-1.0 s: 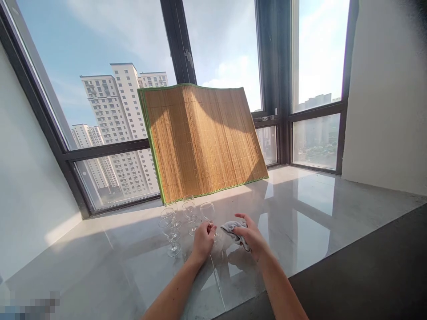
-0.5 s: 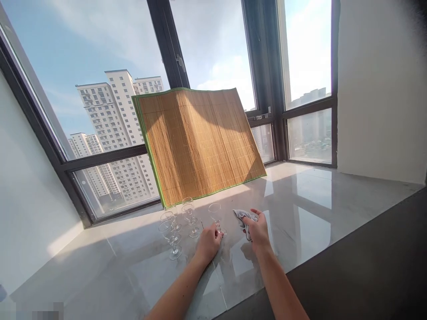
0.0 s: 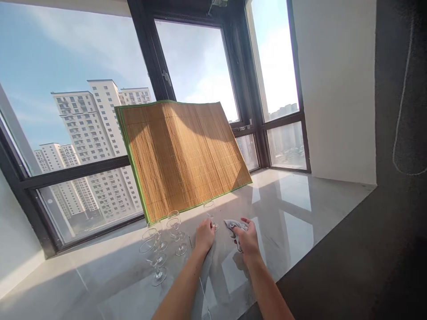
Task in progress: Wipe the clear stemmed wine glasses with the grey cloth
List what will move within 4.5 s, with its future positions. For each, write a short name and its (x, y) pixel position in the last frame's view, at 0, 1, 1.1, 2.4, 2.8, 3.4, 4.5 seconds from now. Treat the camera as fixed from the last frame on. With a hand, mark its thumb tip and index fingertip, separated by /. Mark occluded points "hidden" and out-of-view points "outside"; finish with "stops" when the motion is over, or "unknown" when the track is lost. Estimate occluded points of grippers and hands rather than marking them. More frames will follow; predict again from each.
grey cloth: (236, 230) (235, 232) (233, 232) (228, 236) (220, 234) (237, 223) (240, 222)
clear stemmed wine glass: (177, 237) hidden hidden (212, 240) (213, 237) (216, 228) (216, 227)
right hand: (233, 224)/(241, 219) (232, 227)/(239, 221) (231, 227)/(238, 221) (231, 239)/(229, 219) (224, 233)/(226, 217) (236, 223)/(242, 214) (239, 222)/(244, 211)

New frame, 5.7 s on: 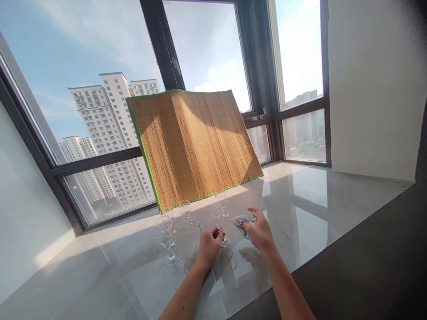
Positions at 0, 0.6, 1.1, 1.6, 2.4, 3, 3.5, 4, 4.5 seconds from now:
grey cloth: (242, 221) (245, 222) (244, 222) (244, 221) (242, 226) (238, 224) (217, 235) (234, 228) (233, 229)
clear stemmed wine glass: (221, 223) (226, 217) (226, 214) (227, 212) (228, 208) stops
clear stemmed wine glass: (168, 246) (168, 246) (168, 246) (168, 246) (164, 236) (202, 229) (209, 231) (218, 232) (217, 233)
left hand: (224, 232)/(225, 234) (232, 243)/(235, 231) (233, 242)/(233, 229) (233, 241)/(234, 230) (171, 234)/(152, 231) (205, 235)/(202, 229) (206, 239)/(208, 237) (208, 240)/(212, 235) (211, 240)/(213, 240)
right hand: (243, 221)/(248, 210) (246, 221)/(250, 210) (245, 221)/(249, 210) (244, 221)/(249, 211) (243, 225)/(246, 214) (241, 223)/(244, 211) (222, 236)/(218, 218) (237, 230)/(231, 213) (231, 226)/(231, 212)

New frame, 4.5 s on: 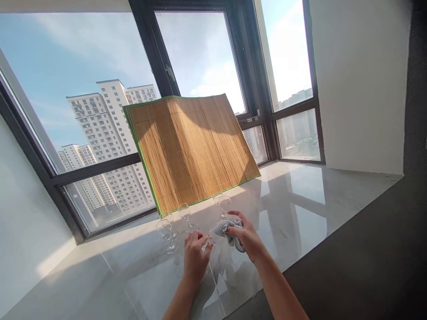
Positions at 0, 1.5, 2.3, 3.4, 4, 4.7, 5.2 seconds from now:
grey cloth: (230, 230) (257, 217) stops
clear stemmed wine glass: (216, 235) (230, 219) (229, 217) stops
left hand: (210, 242)/(211, 242) (240, 235)/(234, 222) (237, 230)/(232, 219) (238, 226)/(236, 216) (237, 223)/(235, 216) (234, 223)/(235, 218) (236, 224)/(233, 222)
right hand: (227, 227)/(228, 213) (254, 210)/(260, 206) (256, 210)/(262, 205) (253, 210)/(259, 206) (251, 211)/(257, 206) unknown

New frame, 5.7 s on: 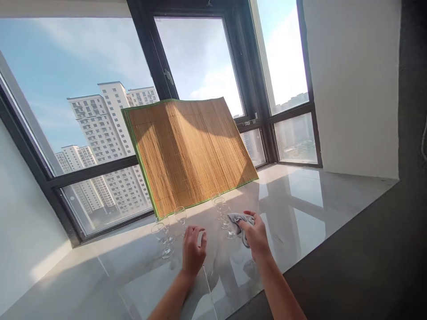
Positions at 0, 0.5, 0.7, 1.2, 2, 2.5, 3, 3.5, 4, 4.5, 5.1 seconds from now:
grey cloth: (241, 223) (233, 233) (233, 230) (232, 227) (196, 243) (212, 229) (206, 237) (206, 243) (215, 232) (205, 243) (211, 229)
clear stemmed wine glass: (161, 240) (160, 238) (162, 236) (166, 236) (191, 246) (191, 236) (195, 241) (195, 244) (180, 233) (177, 237) (200, 239)
left hand: (202, 233)/(203, 232) (167, 242)/(162, 235) (170, 241)/(167, 237) (174, 240)/(172, 238) (192, 248)/(193, 247) (189, 245)/(191, 242) (189, 249)/(194, 250) (192, 248)/(195, 249) (188, 241)/(190, 248) (192, 243)/(193, 248) (204, 247)/(204, 248)
right hand: (238, 218)/(244, 212) (233, 232)/(234, 223) (234, 230)/(237, 221) (234, 226)/(237, 216) (203, 245)/(195, 230) (215, 231)/(213, 219) (207, 240)/(206, 225) (205, 244)/(206, 226) (212, 230)/(218, 221) (206, 247)/(203, 233) (210, 231)/(211, 219)

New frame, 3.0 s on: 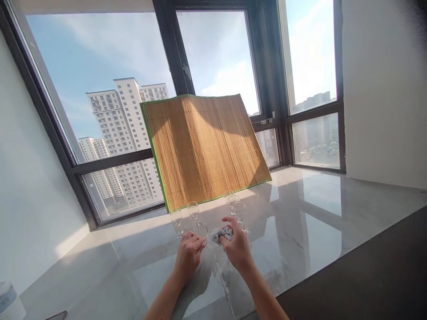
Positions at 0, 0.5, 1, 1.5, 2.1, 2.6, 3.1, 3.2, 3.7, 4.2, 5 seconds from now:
grey cloth: (222, 234) (222, 239) (231, 229) (220, 239) (229, 226) (247, 219) (247, 222) (246, 221) (237, 231) (228, 229) (225, 233)
clear stemmed wine glass: (211, 236) (211, 239) (197, 226) (194, 230) (215, 235) (215, 210) stops
left hand: (203, 243)/(207, 245) (205, 243)/(208, 244) (203, 236)/(204, 243) (206, 238)/(206, 243) (217, 243)/(216, 244) (217, 223)/(218, 219) (217, 229)/(223, 226) (219, 230)/(224, 227) (191, 223)/(192, 222) (194, 225)/(188, 222) (201, 219)/(200, 221)
right hand: (223, 236)/(222, 222) (222, 240)/(221, 222) (228, 227)/(233, 218) (221, 243)/(218, 229) (228, 228)/(228, 215) (244, 218)/(246, 208) (243, 221)/(245, 212) (243, 221)/(245, 211) (234, 230)/(234, 220) (228, 231)/(226, 221) (226, 236)/(222, 224)

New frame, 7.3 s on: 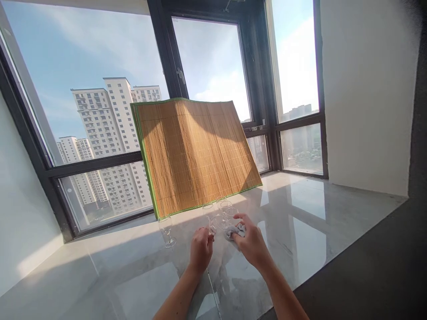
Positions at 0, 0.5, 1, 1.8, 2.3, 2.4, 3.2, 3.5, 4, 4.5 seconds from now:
grey cloth: (236, 231) (233, 229) (231, 231) (238, 225) (218, 242) (219, 239) (251, 220) stops
clear stemmed wine glass: (218, 227) (220, 231) (220, 232) (198, 229) (190, 226) (189, 224) (210, 229) (211, 229) (212, 225) (214, 222)
left hand: (211, 234)/(215, 235) (209, 233)/(213, 226) (209, 233)/(214, 222) (214, 229)/(219, 235) (199, 225)/(207, 233) (200, 225)/(206, 233) (216, 240)/(213, 237) (217, 241)/(214, 249) (221, 245)/(218, 245) (207, 234)/(208, 237)
right hand: (236, 232)/(233, 219) (234, 229)/(231, 217) (234, 231)/(232, 218) (235, 224)/(239, 215) (219, 242)/(218, 229) (218, 238)/(219, 227) (247, 214)/(252, 210) stops

